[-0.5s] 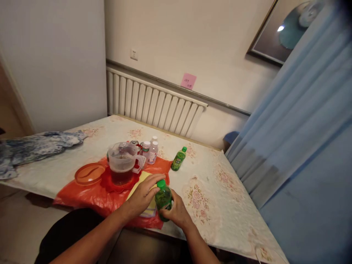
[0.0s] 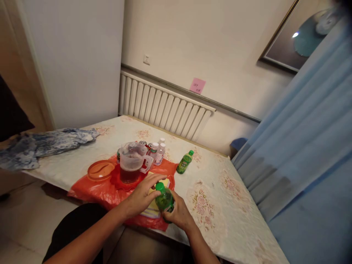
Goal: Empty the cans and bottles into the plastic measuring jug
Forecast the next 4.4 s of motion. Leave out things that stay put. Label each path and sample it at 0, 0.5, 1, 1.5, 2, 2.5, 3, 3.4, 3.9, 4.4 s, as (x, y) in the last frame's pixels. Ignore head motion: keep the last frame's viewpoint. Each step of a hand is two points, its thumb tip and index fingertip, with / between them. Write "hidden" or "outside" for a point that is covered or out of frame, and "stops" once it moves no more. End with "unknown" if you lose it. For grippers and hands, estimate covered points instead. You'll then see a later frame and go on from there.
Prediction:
green plastic bottle: (166, 199) (160, 196) (163, 180) (158, 152) (160, 145) (154, 140) (153, 139) (157, 154) (158, 187) (163, 192)
green bottle cap: (159, 187) (152, 185) (136, 183) (122, 202) (120, 202) (120, 202) (118, 203) (122, 196) (144, 181) (149, 186)
left hand: (160, 190)/(166, 179) (153, 188)/(157, 181) (139, 188)/(141, 182) (124, 206)/(128, 201) (122, 205)/(128, 200) (122, 204)/(127, 199) (121, 204)/(125, 201) (125, 197)/(127, 193) (142, 185)/(145, 178) (148, 188)/(153, 183)
right hand: (165, 209)/(162, 193) (162, 205)/(158, 190) (165, 187)/(161, 175) (165, 157)/(161, 146) (161, 147)/(157, 142) (153, 141)/(150, 140) (151, 141)/(148, 141) (162, 158)/(160, 148) (163, 194)/(160, 183) (167, 198)/(164, 186)

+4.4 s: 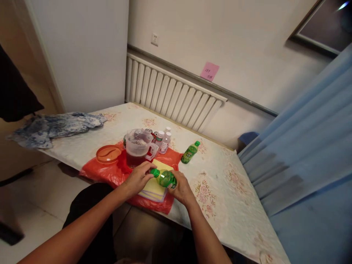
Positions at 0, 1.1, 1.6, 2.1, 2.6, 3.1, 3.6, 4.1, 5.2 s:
green plastic bottle: (167, 179) (168, 180) (169, 152) (165, 149) stops
green plastic bottle: (190, 153) (190, 153) (190, 153) (190, 153) (190, 151) (187, 155) (175, 178) (168, 186) (166, 148)
green bottle cap: (153, 172) (158, 172) (174, 141) (170, 139) stops
green bottle cap: (197, 144) (197, 144) (197, 144) (197, 144) (197, 143) (191, 145) (170, 166) (158, 177) (125, 187)
left hand: (152, 175)/(157, 170) (158, 175)/(162, 169) (144, 187)/(146, 185) (141, 189)/(144, 186) (142, 188)/(144, 185) (145, 186)/(146, 184) (164, 170)/(170, 157) (161, 178)/(160, 174) (129, 187)/(131, 185)
right hand: (171, 186)/(167, 174) (170, 186)/(168, 176) (167, 155)/(170, 149) (162, 153)/(167, 147) (186, 155)/(194, 155) (183, 157)/(187, 155) (174, 185)/(172, 170) (169, 194)/(165, 183) (175, 155)/(172, 143)

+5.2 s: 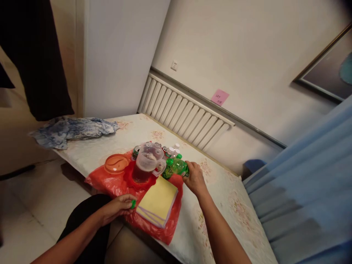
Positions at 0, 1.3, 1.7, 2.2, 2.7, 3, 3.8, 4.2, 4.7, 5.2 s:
green plastic bottle: (178, 166) (177, 146) (176, 145) (175, 148) (172, 178) (170, 199) (176, 210) (178, 211) (180, 212) (182, 214)
green bottle cap: (134, 204) (132, 200) (131, 200) (130, 201) (141, 194) (156, 188) (170, 202) (172, 203) (175, 201) (179, 201)
left hand: (135, 204)/(137, 201) (135, 201)/(136, 199) (134, 201)/(136, 199) (133, 202)/(135, 199) (142, 195)/(143, 189) (155, 191)/(158, 183) (164, 201)/(171, 197) (166, 202)/(173, 198) (169, 201)/(173, 197) (174, 200)/(177, 191)
right hand: (186, 175)/(184, 162) (175, 148)/(172, 142) (174, 145)/(171, 142) (175, 152)/(173, 144) (173, 185)/(172, 173) (172, 209)/(171, 191) (177, 219)/(177, 199) (178, 221)/(177, 202) (179, 221)/(179, 204) (179, 220)/(180, 205)

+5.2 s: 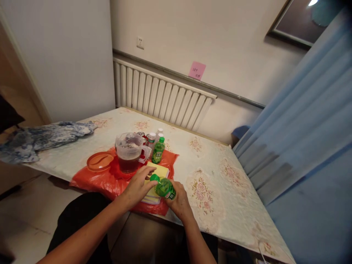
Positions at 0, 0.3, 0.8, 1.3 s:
green plastic bottle: (164, 188) (166, 188) (173, 182) (176, 153)
green bottle cap: (153, 178) (155, 178) (169, 169) (183, 142)
left hand: (155, 180)/(157, 171) (157, 179)/(159, 174) (154, 177)/(155, 173) (124, 190)/(123, 192)
right hand: (167, 195)/(166, 182) (167, 195)/(167, 182) (171, 188)/(172, 174) (174, 156)/(176, 152)

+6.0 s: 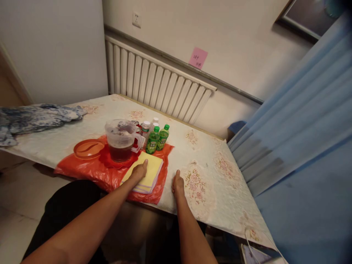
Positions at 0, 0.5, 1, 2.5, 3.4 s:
left hand: (146, 160)/(145, 173) (146, 160)/(146, 173) (149, 166)/(148, 172) (145, 171)/(146, 173) (140, 170)/(143, 171)
right hand: (179, 169)/(169, 179) (179, 169)/(171, 179) (176, 176)/(174, 186) (168, 180)/(168, 188) (175, 177)/(171, 186)

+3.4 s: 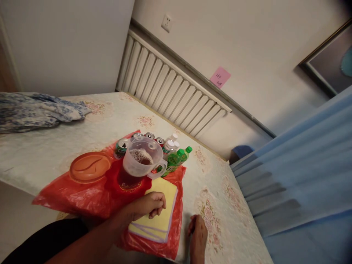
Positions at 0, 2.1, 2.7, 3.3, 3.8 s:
green plastic bottle: (173, 162) (172, 163) (177, 170) (170, 193) (173, 200)
green bottle cap: (181, 153) (181, 152) (192, 160) (184, 183) (186, 189)
left hand: (161, 207)/(163, 208) (166, 199)/(167, 199) (163, 196)/(164, 187) (166, 206)/(168, 186) (165, 215)/(169, 196)
right hand: (198, 217)/(192, 228) (177, 153)/(179, 146) (188, 160)/(187, 154) (179, 186)/(177, 178) (186, 189)/(181, 186)

